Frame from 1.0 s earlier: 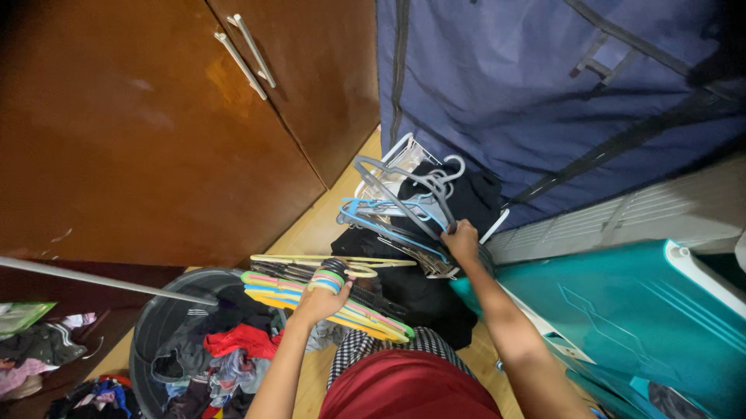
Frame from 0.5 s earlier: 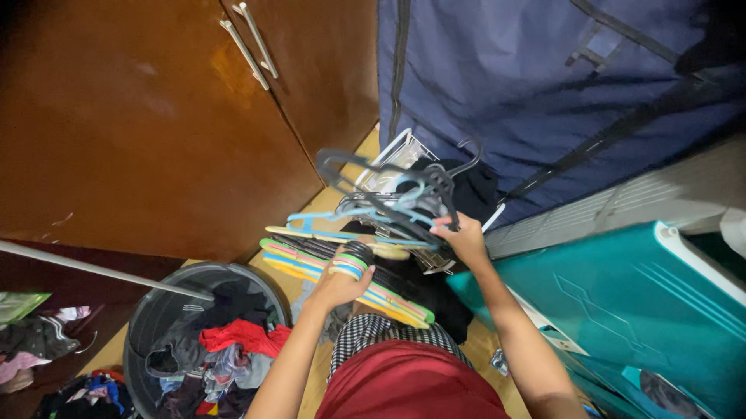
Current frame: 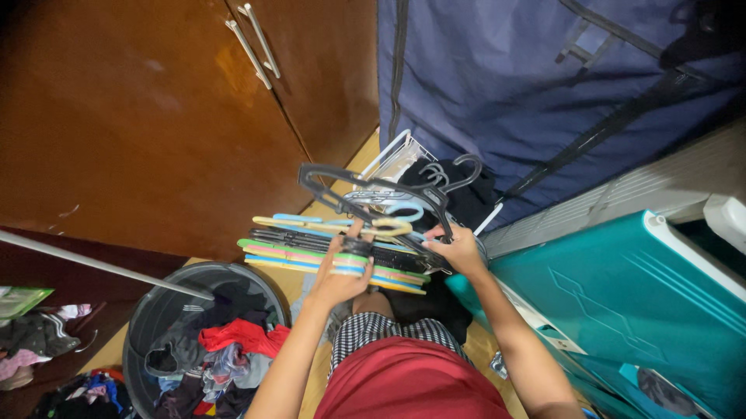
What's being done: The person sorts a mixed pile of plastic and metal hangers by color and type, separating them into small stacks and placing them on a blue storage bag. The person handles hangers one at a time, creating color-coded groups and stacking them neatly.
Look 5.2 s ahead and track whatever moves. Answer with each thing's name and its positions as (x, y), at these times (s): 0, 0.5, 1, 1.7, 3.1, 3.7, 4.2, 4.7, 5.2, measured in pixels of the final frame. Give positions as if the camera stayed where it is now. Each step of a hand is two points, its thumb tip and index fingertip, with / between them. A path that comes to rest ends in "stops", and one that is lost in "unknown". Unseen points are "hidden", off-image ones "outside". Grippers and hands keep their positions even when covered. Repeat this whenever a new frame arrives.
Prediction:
bundle of multicolored hangers: (336, 262) (321, 276) (308, 276) (312, 284) (319, 264) (368, 172) (406, 102) (394, 88) (395, 102)
bunch of black hangers: (379, 204) (367, 220) (365, 222) (417, 193) (405, 192) (509, 98) (679, 43) outside outside
light blue hanger: (350, 228) (345, 241) (350, 245) (360, 255) (368, 230) (440, 147) (503, 49) (478, 92) (474, 110)
pale yellow hanger: (344, 234) (337, 245) (342, 248) (346, 260) (350, 232) (423, 143) (483, 40) (459, 80) (452, 98)
left hand: (369, 262)/(372, 232) (355, 265)/(355, 242) (355, 270)/(351, 255) (353, 275)/(352, 261) (342, 251)/(348, 237) (402, 179)/(414, 162) (446, 104)/(466, 71) (443, 106)/(453, 94) (450, 127)/(448, 137)
right hand: (427, 246)/(429, 237) (434, 237)/(425, 231) (419, 235)/(413, 228) (459, 202)/(460, 204) (444, 210)/(453, 200) (552, 161)/(578, 134) (714, 151)/outside outside outside

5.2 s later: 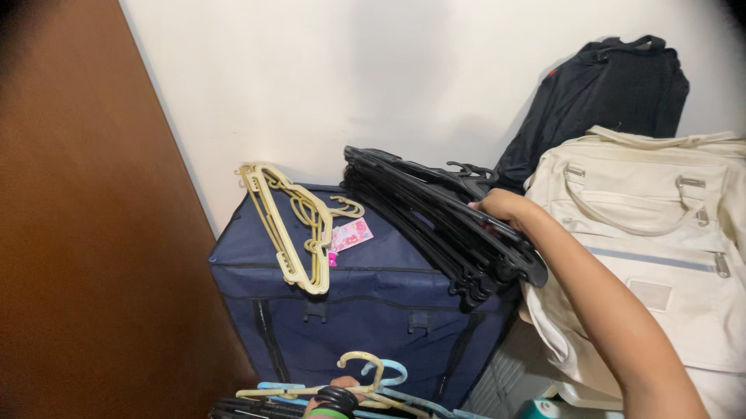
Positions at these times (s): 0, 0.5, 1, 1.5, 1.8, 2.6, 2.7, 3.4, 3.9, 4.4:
bundle of multicolored hangers: (305, 410) (308, 417) outside outside outside outside outside outside outside outside
bunch of black hangers: (449, 204) (450, 189) (466, 189) stops
light blue hanger: (379, 393) (384, 387) (369, 361) (364, 364) (363, 368) (322, 239) (318, 221) (309, 203) (316, 207) (316, 207)
pale yellow hanger: (356, 395) (362, 389) (338, 367) (340, 368) (342, 372) (325, 240) (319, 219) (308, 201) (308, 227) (308, 227)
left hand: (367, 399)/(370, 412) (360, 410)/(358, 377) (351, 398)/(343, 369) (351, 393)/(346, 365) (350, 399)/(347, 373) outside/(327, 384) outside/(325, 391) outside/(271, 397) outside outside
right hand: (469, 205)/(477, 219) (470, 181)/(496, 163) (400, 400)/(374, 342) (397, 369)/(378, 339) (394, 378)/(374, 362) (362, 220)/(356, 221) (349, 204)/(344, 205) (339, 192)/(338, 186) (366, 366)/(355, 356) outside

